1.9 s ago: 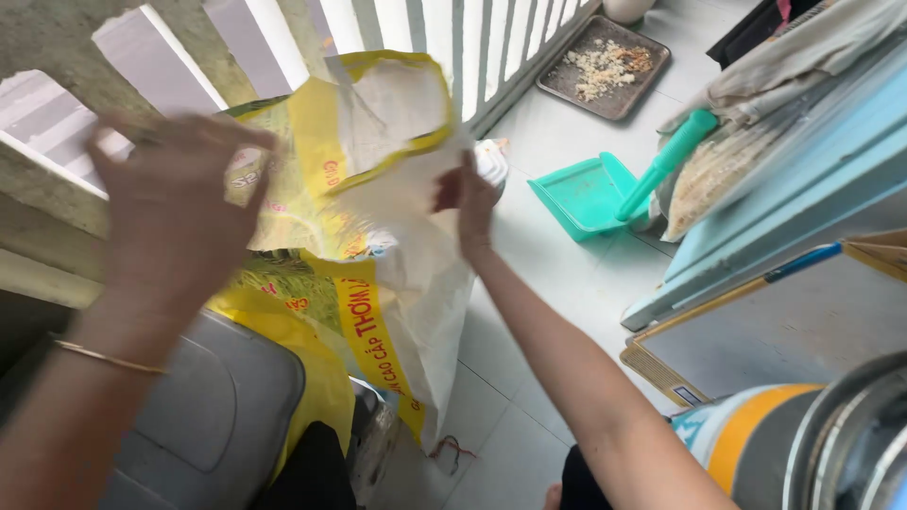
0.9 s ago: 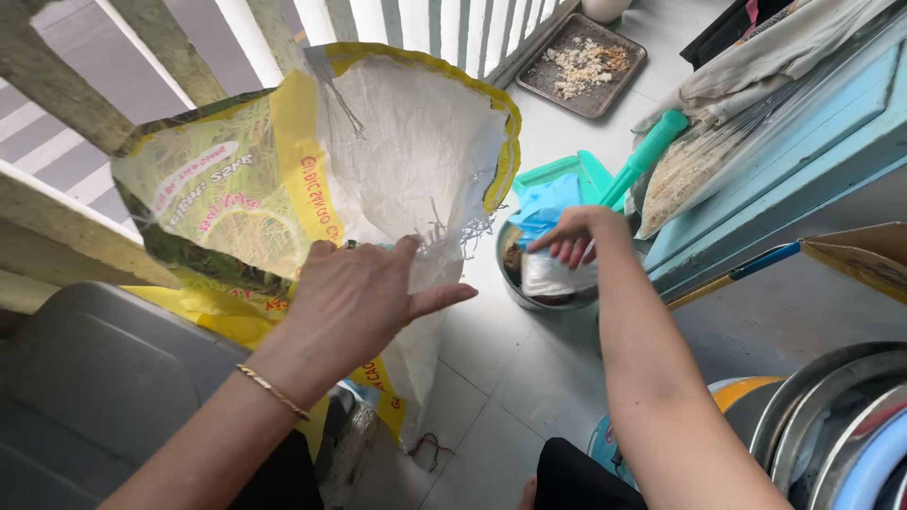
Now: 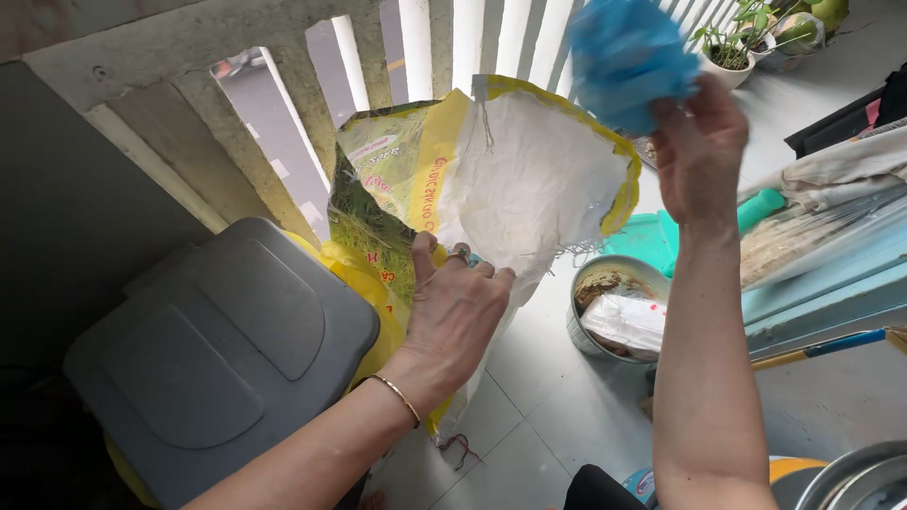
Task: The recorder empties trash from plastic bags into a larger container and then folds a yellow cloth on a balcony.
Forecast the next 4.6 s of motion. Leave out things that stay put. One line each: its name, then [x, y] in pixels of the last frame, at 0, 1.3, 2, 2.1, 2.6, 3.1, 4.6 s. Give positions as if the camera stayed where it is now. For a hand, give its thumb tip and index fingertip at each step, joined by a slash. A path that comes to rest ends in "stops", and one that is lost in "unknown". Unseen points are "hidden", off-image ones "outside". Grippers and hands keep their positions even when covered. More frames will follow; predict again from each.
crumpled blue plastic bag: [631, 64] [490, 262] stops
white plastic bag with red print: [626, 320] [698, 222] [472, 244] hidden hidden hidden hidden
right hand: [664, 99]/[672, 78] [705, 200]/[717, 189] [694, 156]/[687, 169] [660, 242]/[657, 236] [610, 345]/[597, 333] [633, 299]/[619, 292] [646, 248]/[645, 254]

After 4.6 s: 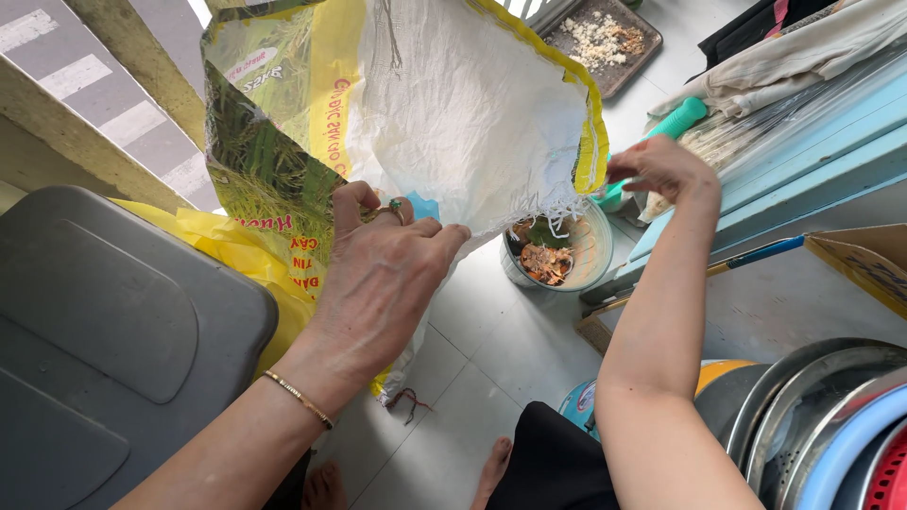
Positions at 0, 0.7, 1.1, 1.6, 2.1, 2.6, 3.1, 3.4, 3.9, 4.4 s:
printed woven rice sack: [397, 156] [403, 166] [410, 160] [416, 158] [417, 148] [415, 129] [410, 148] [411, 136] [436, 138] [438, 146]
left hand: [432, 252]/[455, 247] [442, 260]/[456, 263] [443, 253]/[465, 246] [442, 245]/[471, 228] [443, 245]/[471, 226] [451, 237]/[479, 225] [460, 242]/[473, 243] [446, 235]/[475, 216] [457, 219]/[476, 203] [464, 228]/[476, 212]
right hand: [609, 161]/[608, 168] [553, 67]/[521, 48] [582, 251]/[584, 255] [586, 255]/[592, 249] [577, 263]/[581, 259] [618, 122]/[614, 122] [538, 64]/[537, 48] [646, 24]/[641, 27] [571, 212]/[574, 196] [581, 209]/[583, 205]

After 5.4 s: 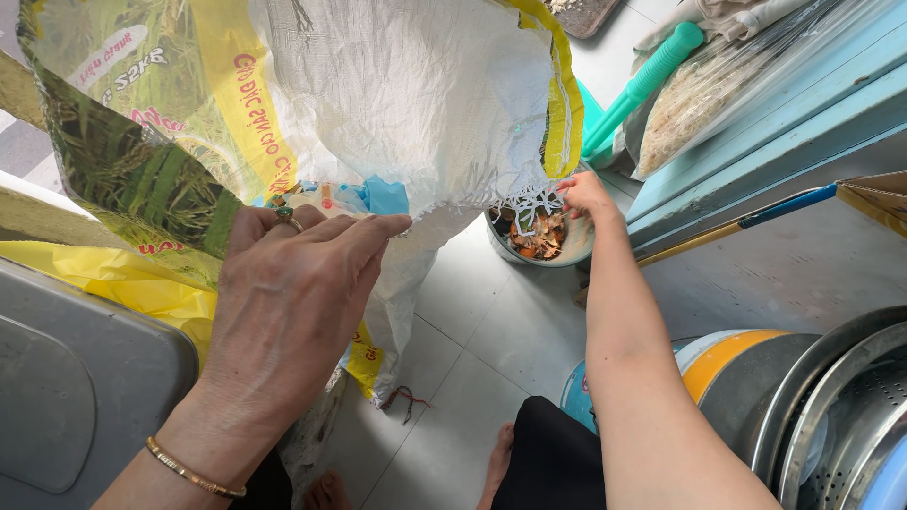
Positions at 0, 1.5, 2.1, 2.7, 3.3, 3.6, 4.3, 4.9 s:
printed woven rice sack: [326, 142] [275, 157] [189, 208] [217, 169] [285, 121] [296, 102] [309, 93] [239, 156]
small round bucket of food scraps: [541, 229] [541, 229] [556, 191] [493, 165] hidden hidden hidden hidden
left hand: [388, 254]/[401, 226] [369, 282]/[405, 249] [281, 238]/[288, 200] [278, 225]/[286, 195] [331, 201]/[339, 169] [333, 183]/[340, 152] [348, 180]/[354, 148] [320, 242]/[334, 207]
right hand: [562, 194]/[554, 188] outside [575, 193]/[596, 188] [541, 172]/[549, 173] [415, 231]/[407, 211] [469, 242]/[463, 237] [480, 223]/[483, 215] [504, 260]/[506, 258]

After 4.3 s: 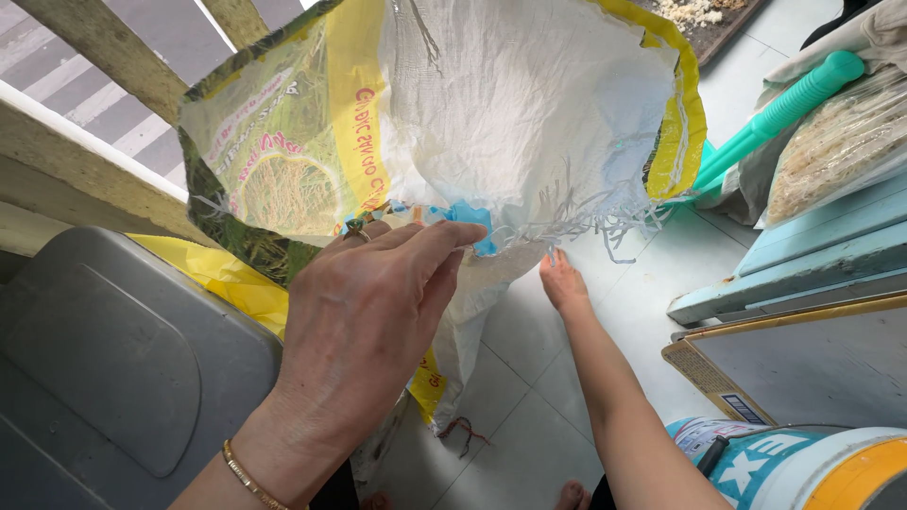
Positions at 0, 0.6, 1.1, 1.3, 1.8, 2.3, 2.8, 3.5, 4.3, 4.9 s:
printed woven rice sack: [432, 177] [373, 240] [382, 266] [388, 266] [411, 263] [419, 237] [399, 217] [404, 212] [388, 284] [419, 185]
left hand: [458, 261]/[467, 230] [432, 329]/[449, 296] [447, 341]/[466, 314] [449, 342]/[471, 313] [451, 327]/[469, 302] [460, 307]/[480, 279] [460, 308]/[481, 285] [478, 307]/[479, 282] [363, 195]/[326, 122] [100, 5]/[102, 44]
right hand: [547, 265]/[550, 257] [568, 305]/[570, 303] outside outside [613, 231]/[612, 227] [542, 323]/[550, 313] [539, 330]/[542, 324] [554, 314]/[556, 307] [582, 23]/outside outside

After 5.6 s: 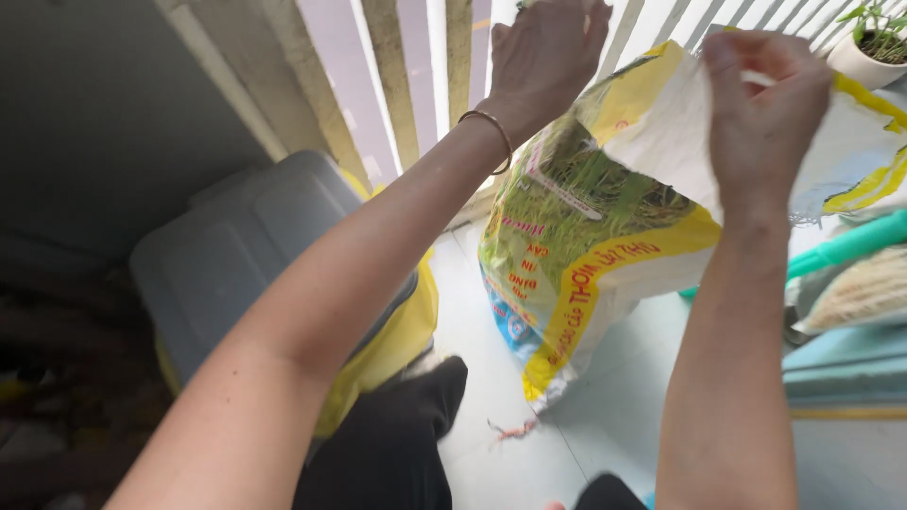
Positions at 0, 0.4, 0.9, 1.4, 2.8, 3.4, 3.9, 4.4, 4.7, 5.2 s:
printed woven rice sack: [624, 213] [653, 204] outside outside stops
yellow trash bag: [397, 319] [397, 319] [397, 319] [397, 319] [232, 210] [344, 228] [342, 204] [259, 130] [276, 153] [338, 229]
gray lidded trash bin: [262, 269] [262, 269] [262, 269] [262, 269] outside outside outside outside [132, 11] [223, 126]
left hand: [604, 10]/[588, 19] [661, 68]/[635, 75] outside unknown
right hand: [709, 36]/[716, 43] [671, 78]/[671, 77] outside unknown

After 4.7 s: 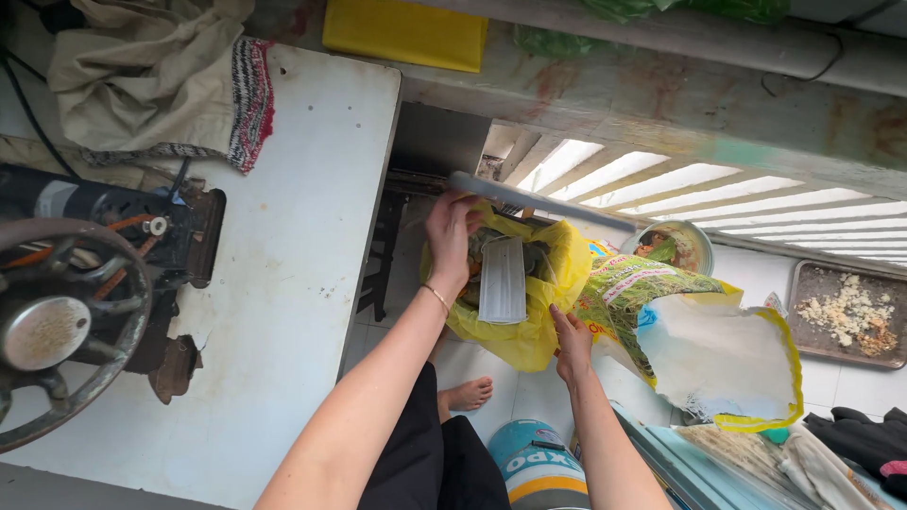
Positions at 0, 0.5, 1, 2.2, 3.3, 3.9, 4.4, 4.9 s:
yellow trash bag: [510, 286] [498, 285] [508, 290] [500, 289] [588, 363] outside outside outside
left hand: [470, 203]/[474, 194] [409, 297]/[419, 305] [466, 322]/[461, 315] [493, 317]/[475, 304] [451, 372]/[461, 330] [525, 402]/[530, 377] [620, 431]/[661, 415] [637, 376]/[633, 373]
right hand: [553, 307]/[559, 311] [559, 277]/[561, 279] [569, 314]/[564, 306] [516, 300]/[547, 301] [645, 403]/[639, 368] outside unknown

